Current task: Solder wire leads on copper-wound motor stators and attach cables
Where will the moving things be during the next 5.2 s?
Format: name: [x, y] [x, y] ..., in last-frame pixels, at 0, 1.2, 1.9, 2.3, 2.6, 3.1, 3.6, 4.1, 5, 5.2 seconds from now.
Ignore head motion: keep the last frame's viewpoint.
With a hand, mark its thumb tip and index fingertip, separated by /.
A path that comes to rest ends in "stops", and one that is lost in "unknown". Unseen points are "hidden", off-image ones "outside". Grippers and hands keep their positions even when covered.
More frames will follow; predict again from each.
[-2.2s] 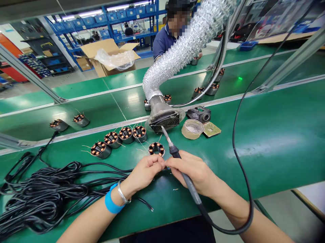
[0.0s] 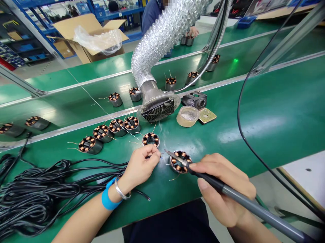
soldering iron: [227, 191] [229, 189] [184, 170] [182, 170] [186, 174] [187, 170] [187, 174] [191, 173] [235, 176] [234, 182]
thin solder wire: [104, 111] [105, 110] [97, 112] [104, 92] [102, 94] [103, 97] [105, 98] [103, 103] [107, 107] [107, 106]
left hand: [158, 155]/[157, 161] [158, 155]/[157, 161] [162, 156]/[159, 164] [166, 158]/[159, 164] [166, 159]/[160, 164] [168, 160]/[160, 166] [164, 160]/[157, 165] [164, 159]/[158, 164] stops
right hand: [203, 177]/[193, 169] [196, 169]/[200, 162] [169, 155]/[161, 155] [172, 160]/[161, 156] [174, 165]/[164, 158] [172, 162]/[165, 158] [174, 165]/[168, 158] [175, 162]/[170, 156] [207, 168]/[202, 163] [207, 175]/[200, 169]

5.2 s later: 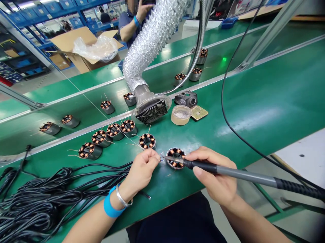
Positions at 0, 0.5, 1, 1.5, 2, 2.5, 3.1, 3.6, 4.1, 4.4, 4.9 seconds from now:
soldering iron: [218, 169] [223, 188] [224, 185] [183, 168] [186, 170] [187, 172] [187, 168] [223, 182] [227, 173] [225, 173] [223, 198]
thin solder wire: [102, 113] [102, 113] [101, 113] [99, 115] [110, 97] [98, 102] [101, 105] [102, 106] [105, 106] stops
left hand: [161, 156]/[155, 163] [161, 156]/[155, 164] [161, 157]/[155, 165] [161, 156]/[157, 167] [160, 157]/[156, 167] [163, 160]/[157, 167] [162, 159]/[159, 168] stops
right hand: [196, 166]/[189, 161] [199, 178]/[188, 172] [200, 175]/[192, 166] [169, 159]/[164, 160] [172, 163]/[166, 162] [172, 164]/[170, 160] [174, 163]/[173, 162] [200, 172]/[194, 155] [205, 167]/[197, 162] [203, 168]/[197, 162] [199, 186]/[190, 179]

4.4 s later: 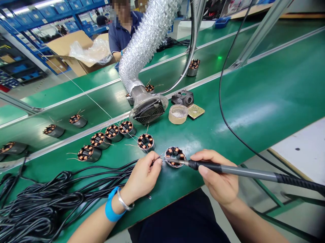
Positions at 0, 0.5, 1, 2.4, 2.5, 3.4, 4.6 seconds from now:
soldering iron: [221, 169] [219, 193] [230, 188] [185, 165] [187, 167] [190, 169] [185, 169]
copper-wound motor stator: [175, 157] [175, 157] [175, 157] [171, 161] [172, 159] [174, 155] [177, 163]
black power cable: [115, 172] [115, 172] [113, 173] [116, 180] [112, 180] [110, 177] [110, 177]
thin solder wire: [103, 109] [103, 109] [101, 108] [72, 100] [77, 99] [100, 101] [98, 107]
left hand: [161, 160]/[157, 168] [162, 161]/[157, 169] [161, 160]/[156, 168] [161, 167]/[158, 166] [160, 168]/[159, 164] [164, 159]/[160, 164] [161, 165]/[155, 171]
right hand: [200, 165]/[194, 160] [196, 182]/[187, 176] [205, 181]/[198, 172] [170, 166]/[172, 160] [170, 163]/[171, 160] [173, 166]/[175, 165] [172, 163]/[169, 163]

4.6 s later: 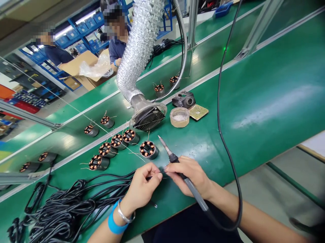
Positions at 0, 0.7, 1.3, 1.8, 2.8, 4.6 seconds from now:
soldering iron: [185, 178] [195, 173] [189, 152] [185, 149] [180, 151] [181, 151]
copper-wound motor stator: [178, 171] [180, 171] [187, 183] stops
copper-wound motor stator: [148, 150] [148, 150] [156, 152] [173, 152] [170, 153] [172, 156]
black power cable: [116, 186] [119, 185] [140, 206] stops
thin solder wire: [96, 124] [95, 122] [130, 127] stops
left hand: [162, 174]/[157, 179] [165, 178]/[160, 186] [144, 159]/[150, 157] [154, 146]/[154, 143] [154, 139]/[154, 151] [133, 166]/[137, 169]
right hand: [173, 171]/[168, 172] [180, 173]/[178, 166] [174, 160]/[176, 146] [173, 166]/[172, 143] [168, 166]/[168, 145] [168, 165]/[171, 148]

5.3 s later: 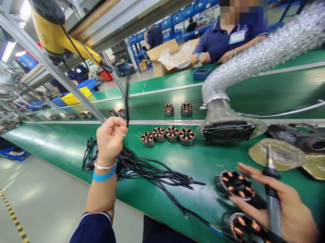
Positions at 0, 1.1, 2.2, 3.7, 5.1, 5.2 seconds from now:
soldering iron: hidden [273, 197] [254, 190] [244, 190] outside outside
black power cable: [126, 122] [138, 148] [133, 151] [144, 145] [149, 147] [149, 147]
thin solder wire: [189, 124] [189, 124] [189, 124] [173, 119] [174, 114] [174, 114]
left hand: [130, 127]/[130, 129] [221, 170]/[218, 185] [217, 172]/[221, 177] [211, 172]/[206, 176] [207, 161]/[206, 166] [208, 162]/[207, 166]

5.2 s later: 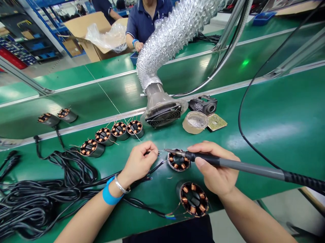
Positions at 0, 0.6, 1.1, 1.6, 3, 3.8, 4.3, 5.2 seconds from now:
soldering iron: [221, 162] [214, 182] [218, 183] [214, 183] [201, 173] [220, 186] [220, 184] [184, 172]
left hand: [155, 153]/[155, 158] [156, 153]/[156, 158] [156, 154]/[156, 158] [156, 154]/[156, 159] [156, 153]/[155, 159] [156, 153]/[155, 159] [156, 153]/[155, 159] [161, 156]/[157, 163]
right hand: [196, 157]/[190, 152] [191, 171]/[181, 166] [195, 175]/[186, 166] [192, 174]/[181, 167] [181, 158]/[174, 148] [194, 175]/[185, 166] [194, 173]/[186, 164] [170, 157]/[162, 159]

